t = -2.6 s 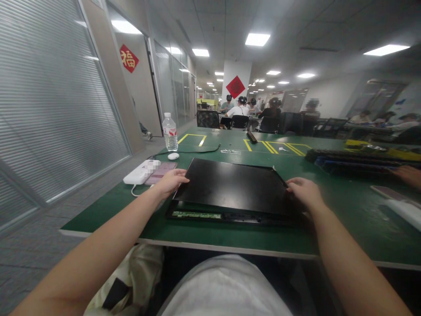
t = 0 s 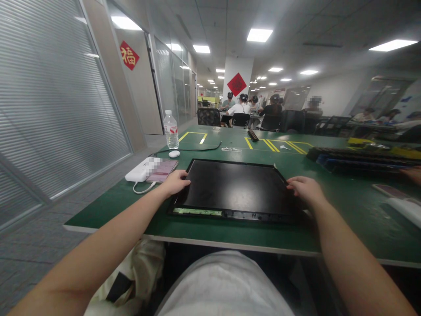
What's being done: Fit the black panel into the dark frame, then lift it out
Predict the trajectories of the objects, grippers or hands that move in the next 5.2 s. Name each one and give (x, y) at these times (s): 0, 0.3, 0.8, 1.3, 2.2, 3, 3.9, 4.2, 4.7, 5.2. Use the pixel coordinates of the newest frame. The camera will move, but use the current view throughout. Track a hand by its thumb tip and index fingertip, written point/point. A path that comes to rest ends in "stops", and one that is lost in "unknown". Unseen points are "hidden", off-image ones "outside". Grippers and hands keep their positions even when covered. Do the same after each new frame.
left hand: (192, 183)/(192, 181) (192, 184)/(191, 182) (192, 184)/(191, 181) (194, 195)/(199, 178) (188, 206)/(204, 185) (188, 181)/(191, 178) (183, 182)/(192, 175) (183, 182)/(192, 178) stops
right hand: (291, 185)/(287, 183) (291, 185)/(287, 183) (291, 185)/(287, 184) (289, 182)/(284, 180) (282, 186)/(276, 185) (290, 190)/(283, 186) (289, 191)/(282, 187) unknown

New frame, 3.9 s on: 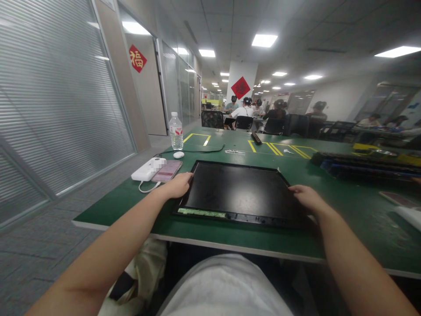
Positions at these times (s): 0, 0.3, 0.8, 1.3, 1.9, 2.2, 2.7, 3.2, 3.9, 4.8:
left hand: (187, 183)/(195, 176) (187, 183)/(196, 179) (187, 183)/(195, 180) (186, 183)/(193, 181) (186, 183)/(194, 178) (187, 184)/(197, 177) (192, 177)/(196, 163) (197, 175)/(195, 168) (198, 178)/(200, 170) (198, 175)/(201, 165)

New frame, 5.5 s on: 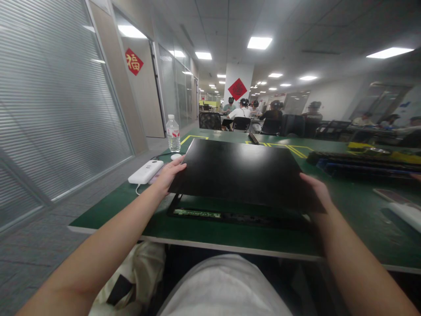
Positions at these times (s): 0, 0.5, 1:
black panel: (241, 172) (273, 168) (306, 176)
left hand: (190, 166)/(193, 156) (189, 179)/(191, 172) (183, 183)/(190, 177)
right hand: (298, 177)/(297, 173) (317, 177)/(319, 174) (334, 183)/(346, 184)

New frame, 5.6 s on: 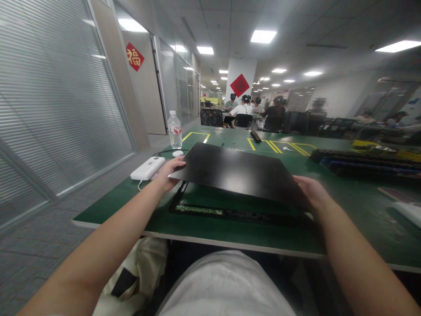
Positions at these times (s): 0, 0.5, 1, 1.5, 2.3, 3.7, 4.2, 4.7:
black panel: (239, 172) (234, 172) (234, 173) (234, 176) (234, 180) stops
left hand: (186, 165)/(191, 158) (183, 166)/(186, 159) (189, 166)/(187, 160) (192, 170)/(189, 163) (197, 175)/(192, 169) (198, 179)/(197, 170) (199, 176)/(196, 171) (198, 174)/(195, 171)

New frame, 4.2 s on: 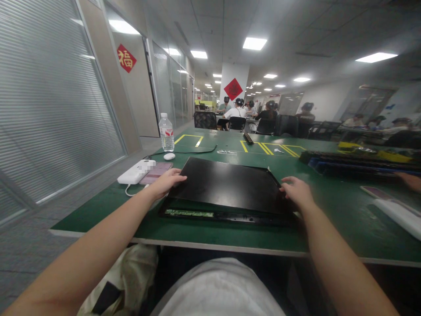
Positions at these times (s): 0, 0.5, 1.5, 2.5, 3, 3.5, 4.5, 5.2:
left hand: (190, 179)/(187, 174) (189, 176)/(186, 174) (190, 179)/(188, 173) (189, 181)/(186, 175) (188, 186)/(183, 184) (189, 187)/(184, 183) (189, 196)/(193, 181) (182, 210)/(198, 188)
right hand: (284, 187)/(281, 182) (284, 187)/(279, 184) (283, 187)/(279, 185) (283, 187)/(280, 185) (283, 186)/(280, 185) (283, 186)/(280, 185) (283, 186)/(279, 183) (273, 190)/(267, 185)

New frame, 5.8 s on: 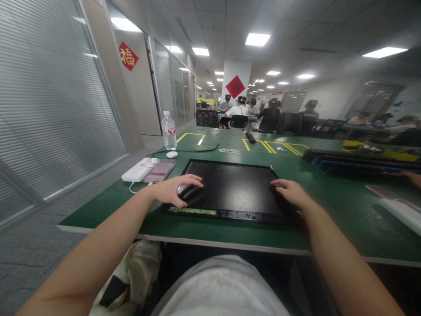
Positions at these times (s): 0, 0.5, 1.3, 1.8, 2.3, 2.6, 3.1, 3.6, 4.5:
left hand: (185, 206)/(203, 189) (191, 188)/(194, 179) (180, 181)/(187, 177) (181, 180)/(187, 175) (188, 185)/(189, 174) (186, 203)/(195, 180) (183, 206)/(198, 181) (181, 204)/(198, 183) (181, 182)/(190, 167)
right hand: (277, 189)/(269, 185) (283, 186)/(277, 183) (285, 189)/(280, 188) (284, 190)/(279, 188) (285, 192)/(280, 190) (286, 193)/(280, 190) (285, 195)/(279, 190) (283, 193)/(278, 190) (285, 191)/(280, 188)

